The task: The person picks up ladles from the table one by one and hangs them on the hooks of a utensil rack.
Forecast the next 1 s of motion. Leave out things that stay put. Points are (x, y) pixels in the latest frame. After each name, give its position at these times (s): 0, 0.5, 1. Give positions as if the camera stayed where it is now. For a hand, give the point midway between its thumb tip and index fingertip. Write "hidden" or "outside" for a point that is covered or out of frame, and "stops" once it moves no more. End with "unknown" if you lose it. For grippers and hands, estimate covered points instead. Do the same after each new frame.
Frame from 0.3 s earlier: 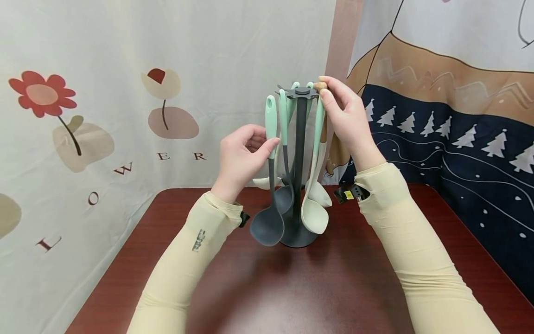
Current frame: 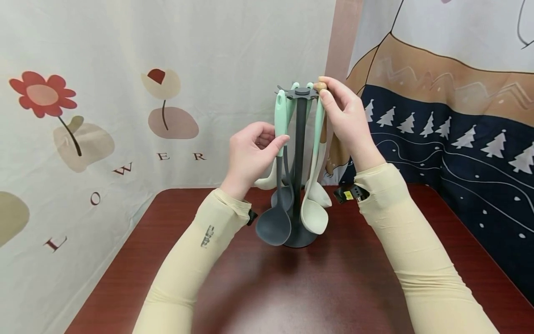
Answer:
dark gray ladle with mint handle: (279, 174) (287, 173) (289, 172)
left hand: (276, 137) (284, 135) (287, 134)

